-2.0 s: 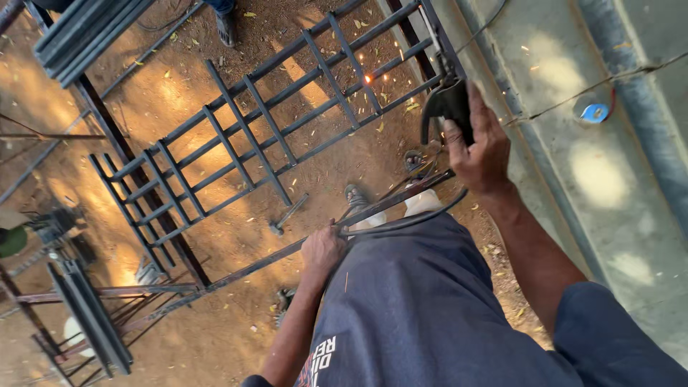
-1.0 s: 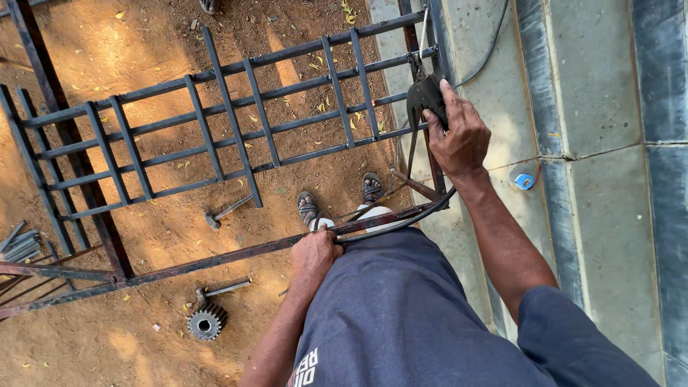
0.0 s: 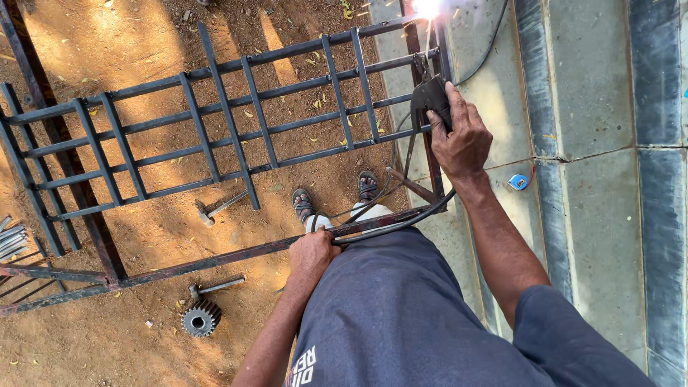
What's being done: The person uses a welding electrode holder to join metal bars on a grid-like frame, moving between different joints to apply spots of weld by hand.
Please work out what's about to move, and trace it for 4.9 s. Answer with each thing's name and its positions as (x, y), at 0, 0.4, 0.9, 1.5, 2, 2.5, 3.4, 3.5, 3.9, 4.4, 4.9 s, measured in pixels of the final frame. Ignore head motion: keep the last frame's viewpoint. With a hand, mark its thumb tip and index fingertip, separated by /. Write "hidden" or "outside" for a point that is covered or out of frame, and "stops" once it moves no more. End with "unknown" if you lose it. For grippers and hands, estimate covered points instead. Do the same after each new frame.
black welding electrode holder: (431, 99) (431, 101) (416, 112) (403, 237) (410, 237) (408, 239) (408, 243) (408, 243) (407, 243) (393, 242) (317, 236)
left hand: (339, 247)/(329, 241) (344, 247)/(329, 243) (327, 256)/(319, 251) (307, 276)/(298, 269) (307, 279)/(299, 271) (306, 280)/(298, 273) (299, 280)/(297, 274) (299, 281)/(296, 274) (297, 282)/(294, 275) (289, 278)/(286, 271) (228, 295)/(225, 290)
right hand: (430, 114)/(451, 83) (429, 117)/(449, 86) (415, 129)/(435, 101) (401, 246)/(420, 227) (408, 247)/(428, 229) (406, 250)/(426, 232) (406, 253)/(427, 236) (406, 253)/(427, 236) (405, 254)/(426, 235) (391, 252)/(412, 235) (312, 252)/(335, 225)

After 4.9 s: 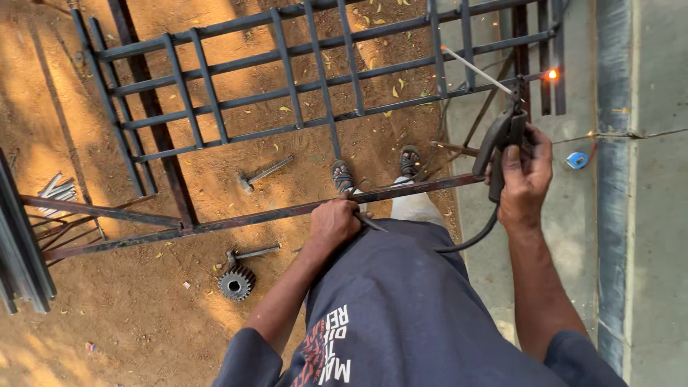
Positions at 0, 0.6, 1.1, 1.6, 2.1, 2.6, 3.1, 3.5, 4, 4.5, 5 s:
black welding electrode holder: (506, 138) (390, 91) (319, 107) (305, 109) (301, 107) (302, 106) (299, 105) (298, 105) (368, 115) (372, 128) (370, 129)
left hand: (365, 215)/(357, 213) (308, 198)/(302, 200) (302, 198)/(296, 197) (292, 201)/(287, 201) (290, 202)/(285, 201) (289, 200)/(284, 201) (289, 202)/(283, 202) (287, 202)/(282, 202) (284, 203)/(279, 201) (292, 205)/(285, 204) (291, 204)/(283, 204)
right hand: (508, 150)/(521, 129) (362, 112)/(400, 77) (326, 126)/(324, 92) (313, 126)/(307, 92) (311, 123)/(305, 88) (311, 124)/(306, 88) (309, 124)/(304, 87) (306, 125)/(302, 90) (343, 135)/(381, 97) (347, 149)/(383, 110) (345, 149)/(369, 114)

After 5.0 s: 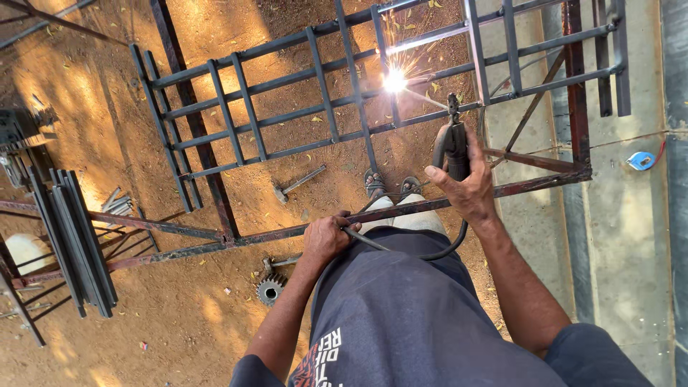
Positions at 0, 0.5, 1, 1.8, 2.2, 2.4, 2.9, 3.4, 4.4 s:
black welding electrode holder: (454, 146) (457, 146) (456, 145) (464, 156) (469, 186) (469, 189) (471, 190) (482, 195) (352, 86)
left hand: (361, 227)/(350, 226) (362, 227)/(351, 227) (363, 227)/(352, 229) (363, 232)/(351, 231) (364, 237)/(351, 234) (366, 237)/(354, 234) (368, 238)/(355, 235) (373, 240)/(359, 238) (358, 235)/(348, 224)
right hand: (428, 170)/(450, 129) (431, 172)/(450, 130) (431, 174)/(460, 125) (437, 185)/(473, 135) (445, 214)/(480, 162) (446, 220)/(479, 166) (449, 226)/(484, 168) (459, 230)/(492, 170) (371, 106)/(362, 66)

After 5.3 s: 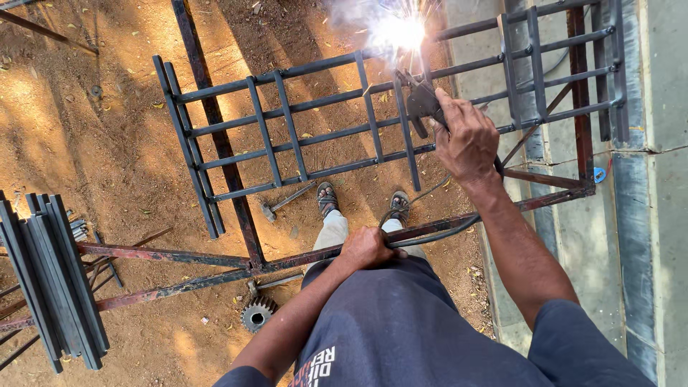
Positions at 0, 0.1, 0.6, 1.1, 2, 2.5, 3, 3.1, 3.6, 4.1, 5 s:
black welding electrode holder: (424, 103) (423, 104) (422, 103) (407, 123) (447, 135) (448, 132) (440, 124) (439, 122) (440, 121) (435, 121) (441, 134)
left hand: (404, 257)/(384, 250) (404, 257)/(383, 249) (403, 258)/(384, 248) (402, 260)/(384, 249) (385, 254)/(382, 247) (381, 254)/(378, 247) stops
right hand: (436, 125)/(440, 90) (436, 124)/(440, 89) (433, 125)/(437, 89) (424, 136)/(423, 106) (451, 143)/(457, 123) (429, 152)/(449, 117) (423, 142)/(438, 110) (423, 141)/(438, 108) (423, 140)/(432, 110) (418, 143)/(432, 110) (428, 158)/(443, 122)

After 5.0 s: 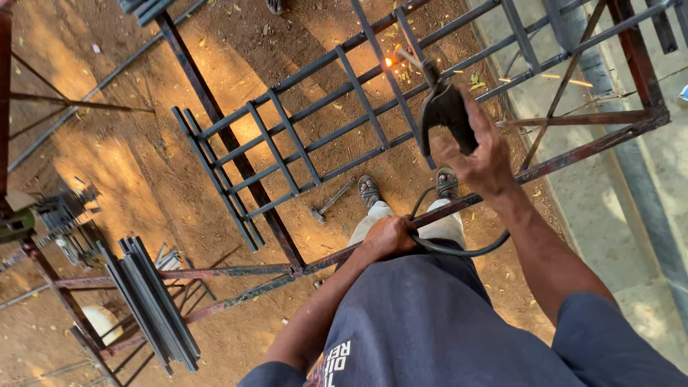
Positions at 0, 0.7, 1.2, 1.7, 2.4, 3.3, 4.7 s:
black welding electrode holder: (446, 112) (420, 167) (419, 165) (417, 167) (416, 167) (490, 172) (475, 180)
left hand: (419, 241)/(416, 235) (422, 244)/(418, 238) (419, 244)/(418, 239) (422, 247)/(417, 241) (425, 245)/(414, 239) (435, 255)/(416, 243) (426, 253)/(413, 242)
right hand: (436, 141)/(448, 98) (433, 181)/(427, 152) (433, 182)/(426, 152) (431, 184)/(425, 153) (430, 183)/(424, 153) (473, 203)/(499, 153) (458, 209)/(481, 158)

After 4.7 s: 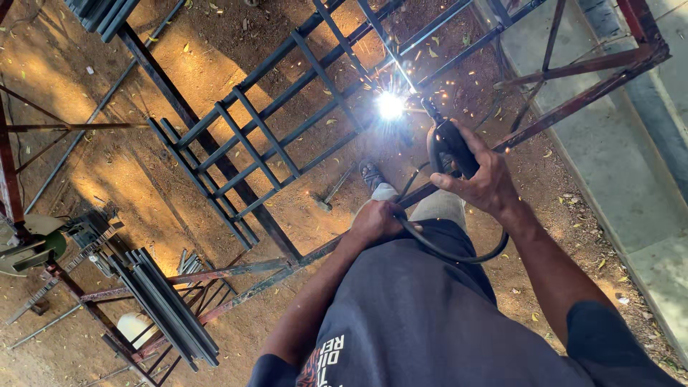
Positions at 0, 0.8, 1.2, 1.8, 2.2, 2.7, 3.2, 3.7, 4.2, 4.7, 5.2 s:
black welding electrode holder: (451, 145) (452, 145) (413, 168) (406, 175) (404, 175) (396, 175) (360, 111) outside outside outside outside
left hand: (416, 228)/(404, 218) (419, 232)/(405, 220) (414, 224)/(408, 219) (410, 228)/(406, 221) (420, 234)/(405, 221) (419, 233)/(402, 219) (412, 228)/(405, 218) (415, 219)/(404, 208) (412, 215)/(404, 204) (409, 214)/(401, 205) (410, 214)/(399, 206)
right hand: (436, 179)/(457, 121) (438, 178)/(458, 121) (430, 179)/(426, 151) (424, 188)/(411, 162) (419, 190)/(410, 163) (411, 190)/(402, 163) (377, 127)/(376, 96) (360, 4)/outside (333, 17)/outside (326, 13)/outside (328, 15)/outside

